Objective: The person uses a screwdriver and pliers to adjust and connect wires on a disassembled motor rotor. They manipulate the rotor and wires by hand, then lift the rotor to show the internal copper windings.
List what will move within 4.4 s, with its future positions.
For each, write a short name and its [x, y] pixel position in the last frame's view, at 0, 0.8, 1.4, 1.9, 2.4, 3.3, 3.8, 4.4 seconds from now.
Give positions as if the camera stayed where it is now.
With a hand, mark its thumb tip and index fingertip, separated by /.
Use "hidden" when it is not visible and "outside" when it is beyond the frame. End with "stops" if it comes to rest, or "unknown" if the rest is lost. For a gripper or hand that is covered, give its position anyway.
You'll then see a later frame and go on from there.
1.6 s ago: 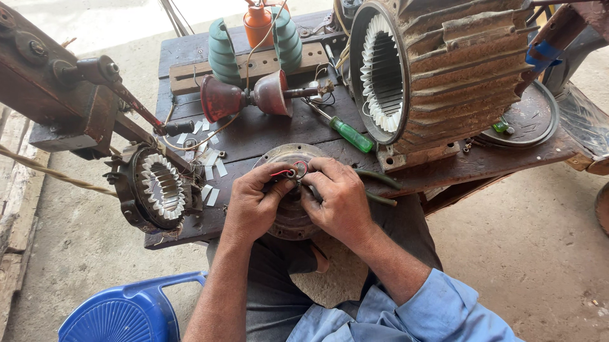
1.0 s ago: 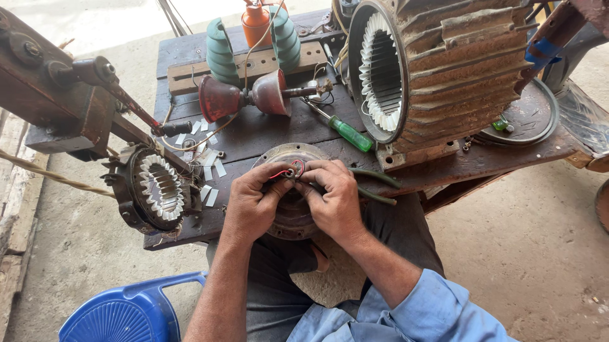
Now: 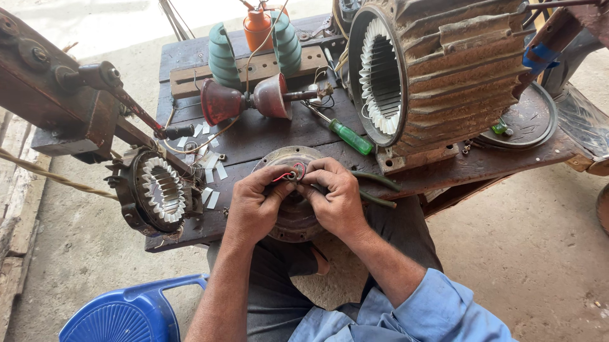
left hand: [293, 184]/[295, 171] [288, 173]/[288, 169] [289, 172]/[290, 171] [282, 168]/[284, 168] [288, 171]/[288, 169] [281, 160]/[280, 162] [277, 162]/[277, 161] [291, 200]/[292, 186]
right hand: [297, 189]/[299, 183] [297, 190]/[301, 188] [301, 186]/[302, 185] [297, 189]/[299, 182] [296, 188]/[296, 172] [296, 187]/[297, 174] [305, 192]/[303, 173] [301, 203]/[307, 198]

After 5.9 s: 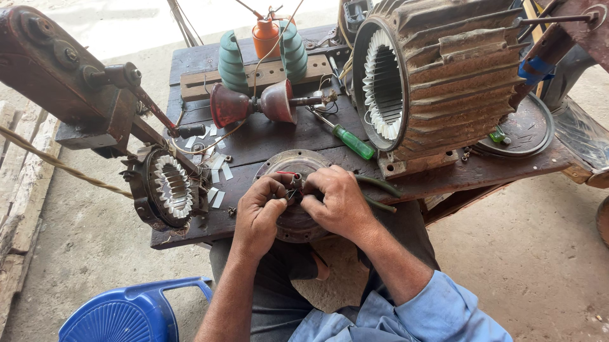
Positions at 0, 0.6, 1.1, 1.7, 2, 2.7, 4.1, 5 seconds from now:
red and black motor lead wires: [290, 181] [289, 181] [287, 182] [289, 181] [288, 180] [289, 182] [290, 181] [302, 181]
left hand: [279, 204]/[284, 201] [284, 203]/[288, 200] [289, 189]/[290, 177] [291, 190]/[293, 177] [286, 190]/[291, 177] [293, 189]/[293, 178] [291, 190]/[292, 178] [294, 177]/[296, 174]
right hand: [309, 200]/[311, 195] [301, 193]/[306, 190] [311, 196]/[310, 188] [303, 196]/[304, 183] [309, 194]/[312, 185] stops

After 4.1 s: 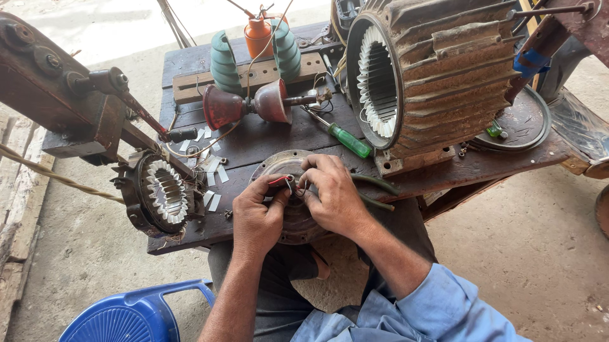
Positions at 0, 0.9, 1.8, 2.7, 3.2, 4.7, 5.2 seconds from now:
red and black motor lead wires: [285, 181] [297, 181] [297, 182] [300, 179] [301, 180] [296, 176] [301, 177]
left hand: [286, 190]/[287, 178] [288, 177]/[290, 175] [291, 179]/[293, 169] [291, 178]/[285, 175] [292, 180]/[285, 172] [286, 166]/[283, 168] [212, 202]/[207, 188]
right hand: [305, 194]/[304, 188] [307, 191]/[304, 188] [298, 192]/[301, 187] [294, 191]/[301, 186] [296, 193]/[302, 186] [298, 190]/[295, 176] [229, 214]/[232, 207]

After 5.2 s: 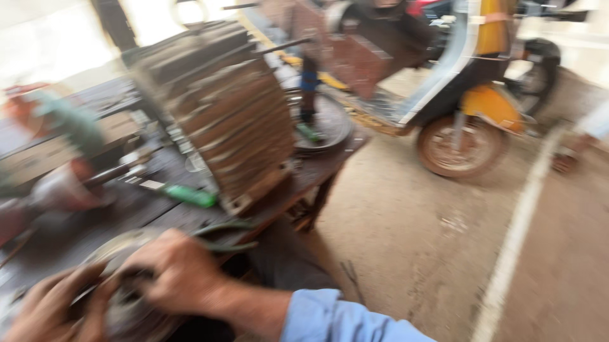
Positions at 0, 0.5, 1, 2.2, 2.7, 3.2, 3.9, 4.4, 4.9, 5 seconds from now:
left hand: [104, 281]/[95, 267] [184, 243]/[184, 233] [206, 225]/[196, 226] [192, 237]/[180, 232] [222, 248]/[216, 241] [215, 264]/[217, 256] [211, 243]/[198, 221] [215, 236]/[205, 218] stops
right hand: [128, 288]/[131, 279] [209, 245]/[205, 235] [222, 237]/[217, 230] [222, 236]/[223, 229] [222, 257]/[222, 248] [223, 263]/[215, 251] [230, 245]/[227, 238] [231, 237]/[230, 231] stops

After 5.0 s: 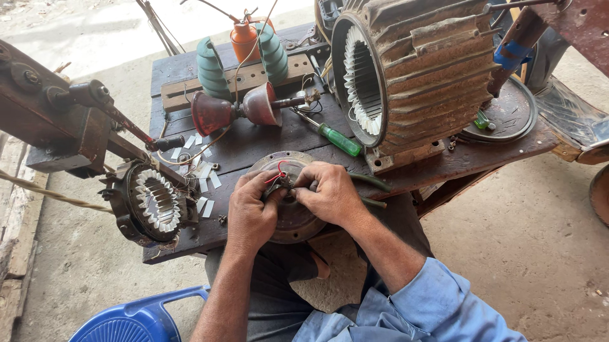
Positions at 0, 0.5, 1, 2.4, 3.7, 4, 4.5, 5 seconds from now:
left hand: [284, 189]/[281, 172] [281, 189]/[280, 172] [278, 191]/[279, 175] [279, 193]/[279, 175] [280, 192]/[280, 176] [279, 192]/[281, 176] [275, 194]/[279, 166] [280, 176]/[278, 169]
right hand: [297, 193]/[299, 188] [291, 193]/[293, 185] [292, 199]/[289, 189] [289, 196]/[291, 186] [287, 194]/[290, 187] [286, 194]/[291, 187] [283, 192]/[288, 176] [282, 192]/[286, 177]

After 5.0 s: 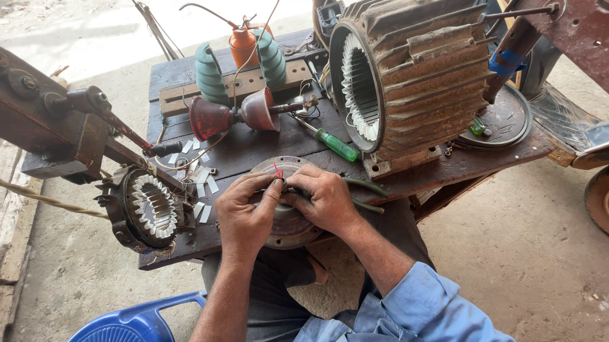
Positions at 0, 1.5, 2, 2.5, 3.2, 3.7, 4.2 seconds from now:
round metal motor cover: [285, 204] [286, 201] [287, 202] [285, 190] [248, 185] [247, 295] [258, 305]
left hand: [277, 182]/[275, 175] [272, 185]/[239, 172] [279, 179]/[248, 177] [276, 177]/[237, 166] [212, 201]/[215, 151] [252, 304]/[291, 263] [234, 311]/[270, 271]
right hand: [280, 198]/[283, 183] [320, 209]/[331, 186] [313, 245]/[332, 183] [311, 238]/[327, 168] [272, 270]/[285, 114] [294, 287]/[286, 242] [296, 326]/[284, 292]

